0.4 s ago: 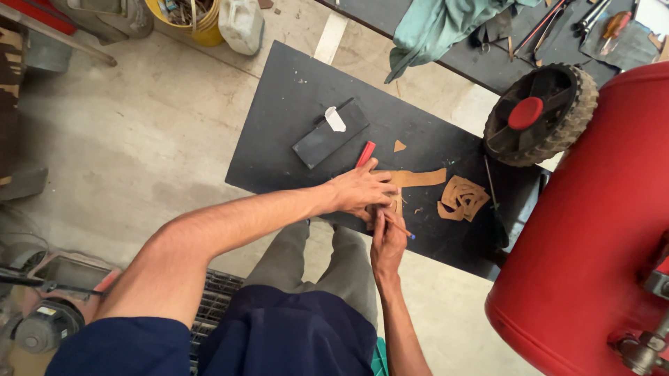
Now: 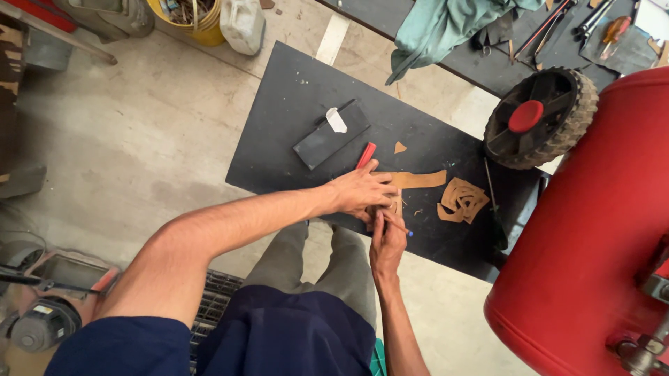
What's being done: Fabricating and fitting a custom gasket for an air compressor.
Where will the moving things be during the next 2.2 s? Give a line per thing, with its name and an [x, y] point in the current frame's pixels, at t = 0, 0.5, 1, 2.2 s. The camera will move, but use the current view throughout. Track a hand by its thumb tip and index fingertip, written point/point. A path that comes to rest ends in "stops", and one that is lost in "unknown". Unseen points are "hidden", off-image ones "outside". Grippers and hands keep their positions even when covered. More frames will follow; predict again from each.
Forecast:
pencil with blue end: [396, 222] [395, 221] [403, 229] [418, 221]
right hand: [378, 213]/[379, 211] [378, 210]/[378, 209] [385, 216]/[385, 213] [401, 210]/[399, 207]

